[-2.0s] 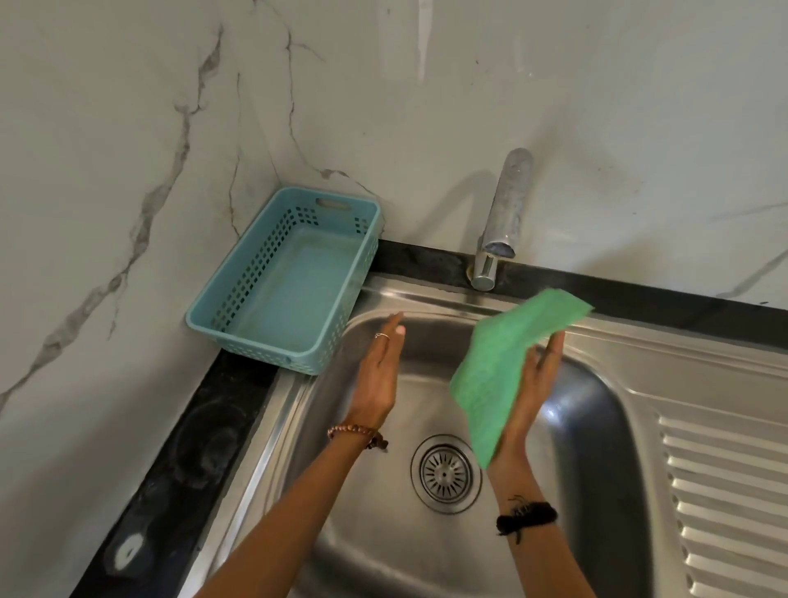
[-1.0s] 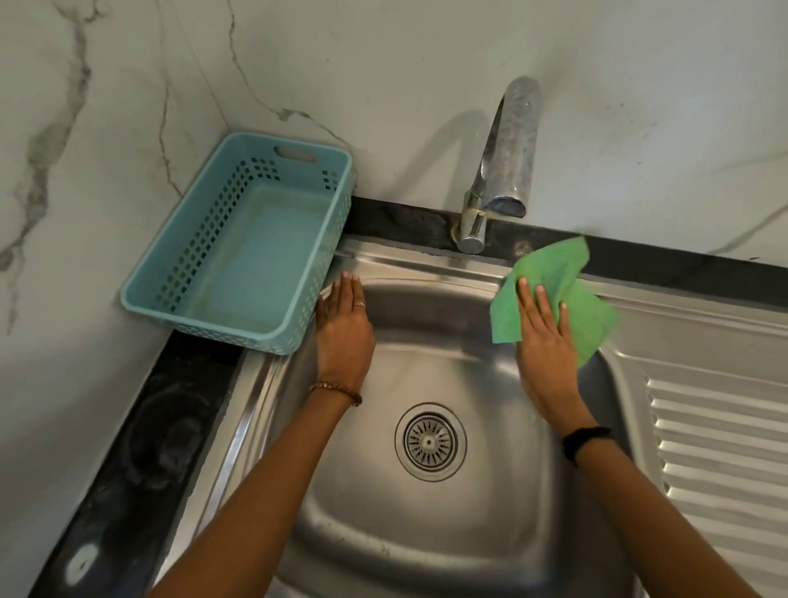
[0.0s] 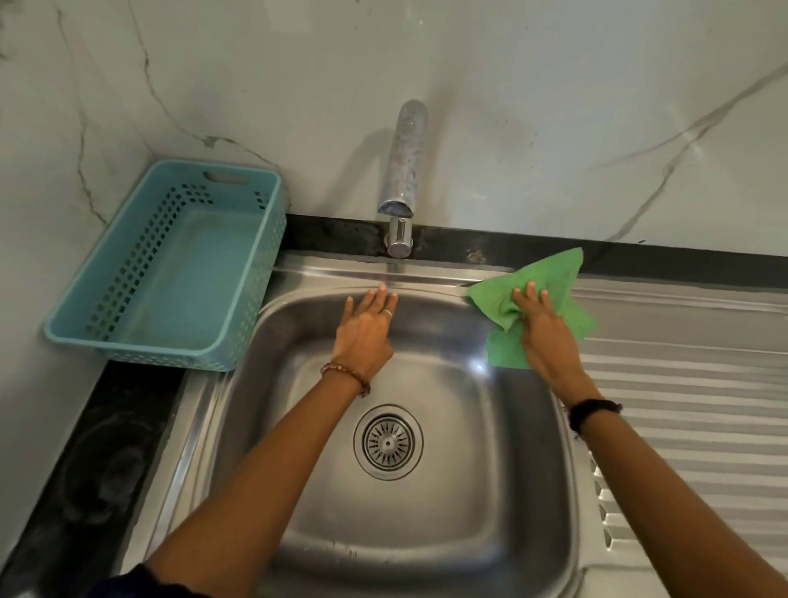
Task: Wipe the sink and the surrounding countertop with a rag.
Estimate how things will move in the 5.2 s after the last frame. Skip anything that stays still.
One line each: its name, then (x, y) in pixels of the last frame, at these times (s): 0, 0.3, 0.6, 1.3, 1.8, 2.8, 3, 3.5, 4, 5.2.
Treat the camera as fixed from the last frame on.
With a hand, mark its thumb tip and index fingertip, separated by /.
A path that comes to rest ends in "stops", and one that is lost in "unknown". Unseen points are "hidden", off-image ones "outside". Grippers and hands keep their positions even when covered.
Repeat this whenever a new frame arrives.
green rag: (529, 305) (510, 307) (531, 311) (686, 329) (606, 309) outside outside outside (731, 369) outside
left hand: (378, 330)/(393, 283) (382, 332)/(394, 284) (427, 329)/(425, 297) (570, 354)/(547, 329) (574, 351)/(560, 321) (711, 382)/(690, 347) (714, 383)/(690, 347) (668, 404)/(634, 346) (626, 463)/(570, 389) (652, 495)/(604, 418)
right hand: (534, 324)/(515, 287) (506, 326)/(488, 280) (542, 328)/(509, 290) (672, 336)/(657, 296) (598, 329)/(575, 294) outside/(784, 303) outside outside (713, 367)/(705, 338) (751, 384)/(767, 348)

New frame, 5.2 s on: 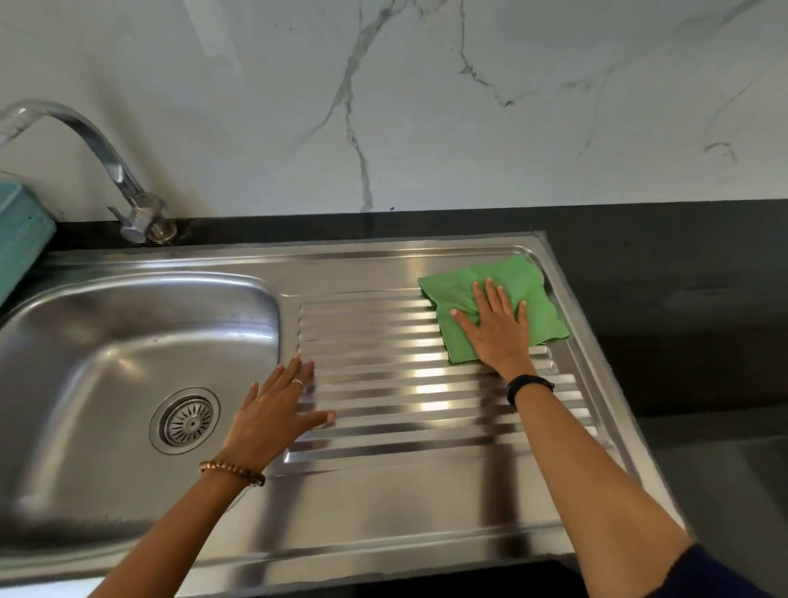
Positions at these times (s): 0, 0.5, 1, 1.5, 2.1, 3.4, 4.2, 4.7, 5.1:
green rag: (492, 308) (534, 338) (408, 333) (316, 349) (504, 337) (425, 366) (399, 397) (562, 385) (570, 425)
left hand: (334, 409)/(309, 352) (331, 412)/(309, 362) (332, 413)/(291, 361) (318, 435)/(272, 367) (436, 494)/(400, 408) (352, 478)/(291, 408) (365, 512)/(319, 438) (423, 516)/(390, 443) (375, 510)/(349, 448)
right hand: (455, 310)/(479, 280) (513, 343)/(521, 314) (366, 340)/(381, 309) (281, 371)/(282, 336) (481, 343)/(478, 313) (385, 373)/(402, 340) (373, 419)/(366, 382) (539, 395)/(539, 365) (525, 427)/(557, 394)

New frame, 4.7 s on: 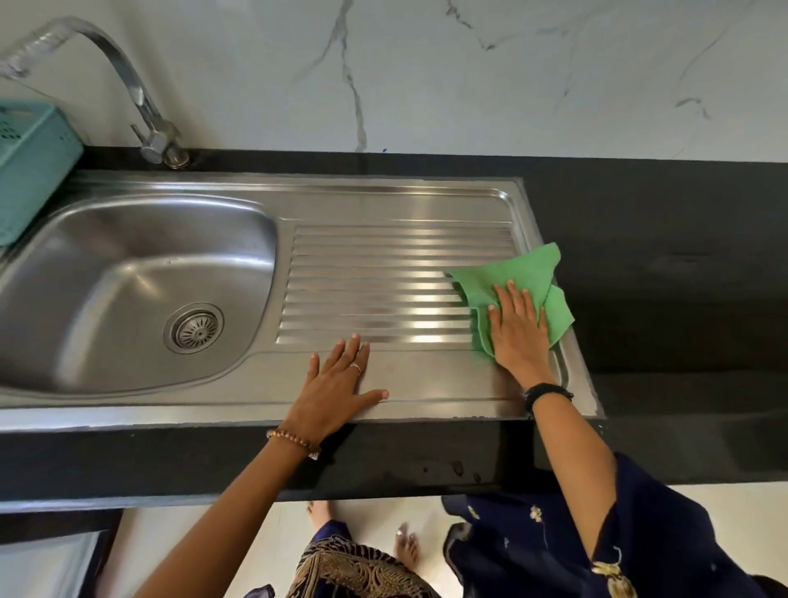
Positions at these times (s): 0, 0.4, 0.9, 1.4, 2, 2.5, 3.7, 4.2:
green rag: (515, 300) (515, 329) (341, 312) (327, 325) (528, 320) (541, 353) (215, 359) (247, 366)
left hand: (385, 388)/(363, 335) (346, 378)/(328, 333) (301, 384)/(255, 334) (305, 407)/(278, 344) (369, 420)/(360, 367) (370, 418)/(362, 365) (108, 418)/(118, 352) (57, 418)/(34, 368)
right hand: (494, 306)/(498, 285) (478, 329)/(509, 306) (287, 328)/(317, 289) (299, 358)/(290, 324) (517, 340)/(514, 309) (533, 383)/(539, 347) (184, 388)/(192, 353) (231, 401)/(224, 361)

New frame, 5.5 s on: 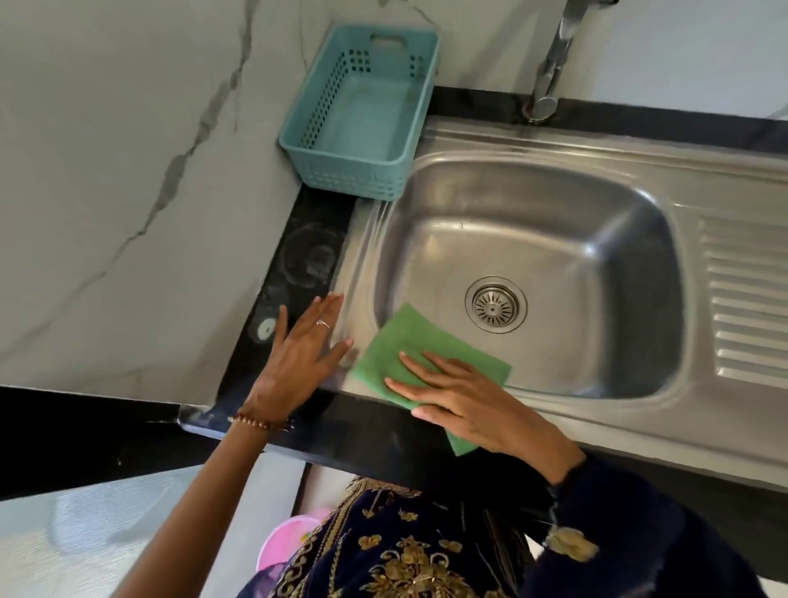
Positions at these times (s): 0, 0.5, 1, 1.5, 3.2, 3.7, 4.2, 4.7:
green rag: (431, 370) (394, 349) (383, 253) (380, 255) (562, 196) (571, 171) (605, 234) (613, 232)
left hand: (346, 337)/(338, 287) (364, 308)/(349, 258) (384, 262)/(371, 222) (387, 254)/(372, 219) (500, 182)/(493, 144) (456, 187)/(489, 139) (465, 186)/(491, 139) (468, 190)/(491, 142)
right hand: (413, 411)/(387, 376) (357, 385)/(345, 348) (345, 269)/(366, 233) (373, 263)/(384, 236) (588, 194)/(579, 196) (544, 212)/(540, 156) (599, 257)/(592, 241) (602, 266)/(603, 241)

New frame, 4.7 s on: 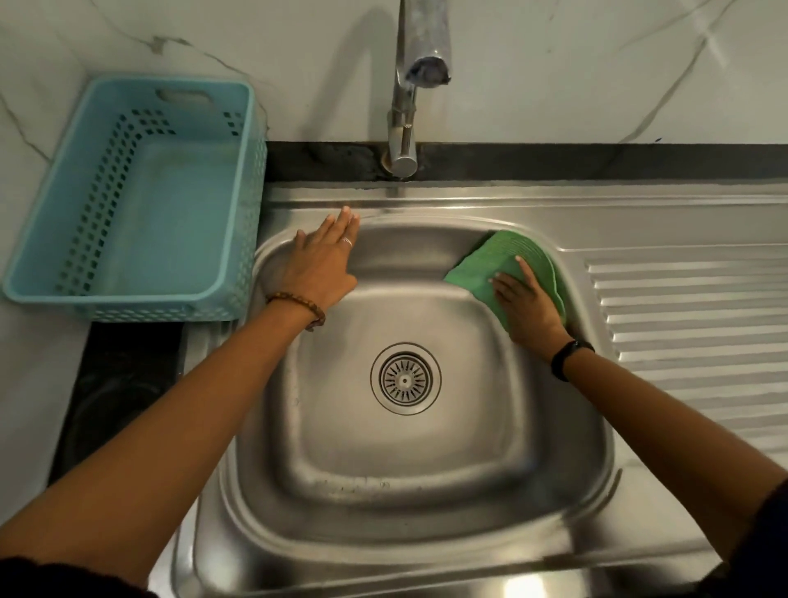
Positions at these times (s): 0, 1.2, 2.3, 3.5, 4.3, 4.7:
green rag: (508, 277) (483, 470) (276, 384) (484, 439) (450, 393) (451, 392)
left hand: (340, 270)/(354, 208) outside/(243, 458) (248, 515)/(225, 393) (390, 384)/(400, 370) (342, 418)/(311, 318) (356, 416)/(358, 328)
right hand: (505, 317)/(501, 286) (469, 493)/(489, 487) (281, 323)/(272, 341) (617, 365)/(617, 459) (530, 372)/(501, 336) (525, 373)/(502, 341)

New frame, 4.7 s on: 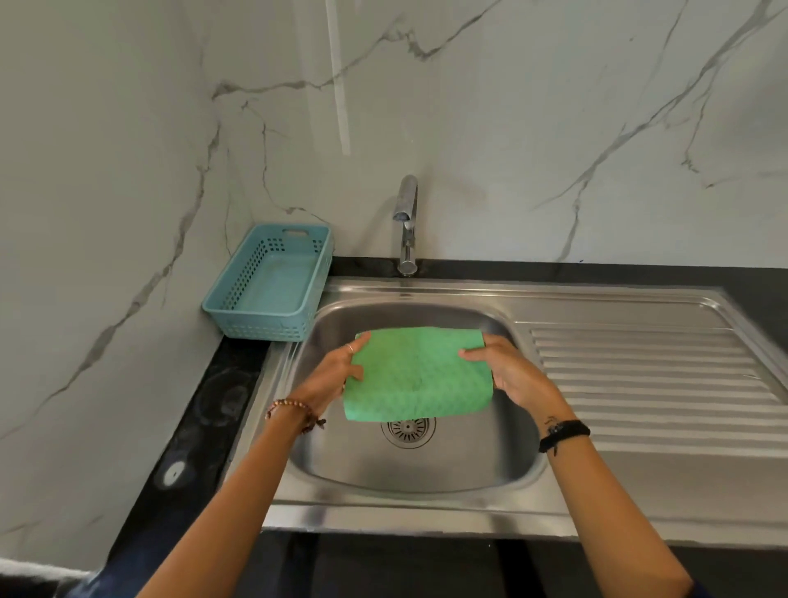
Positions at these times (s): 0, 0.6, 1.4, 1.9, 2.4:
green rag: (419, 372) (425, 346) (362, 355) (278, 266) (281, 294)
left hand: (362, 378)/(369, 336) (425, 348)/(392, 300) (336, 356)/(329, 300) (253, 256)/(267, 241) (279, 276)/(280, 268)
right hand: (458, 356)/(449, 345) (424, 326)/(419, 315) (373, 366)/(372, 313) (287, 268)/(298, 233) (284, 267)/(285, 269)

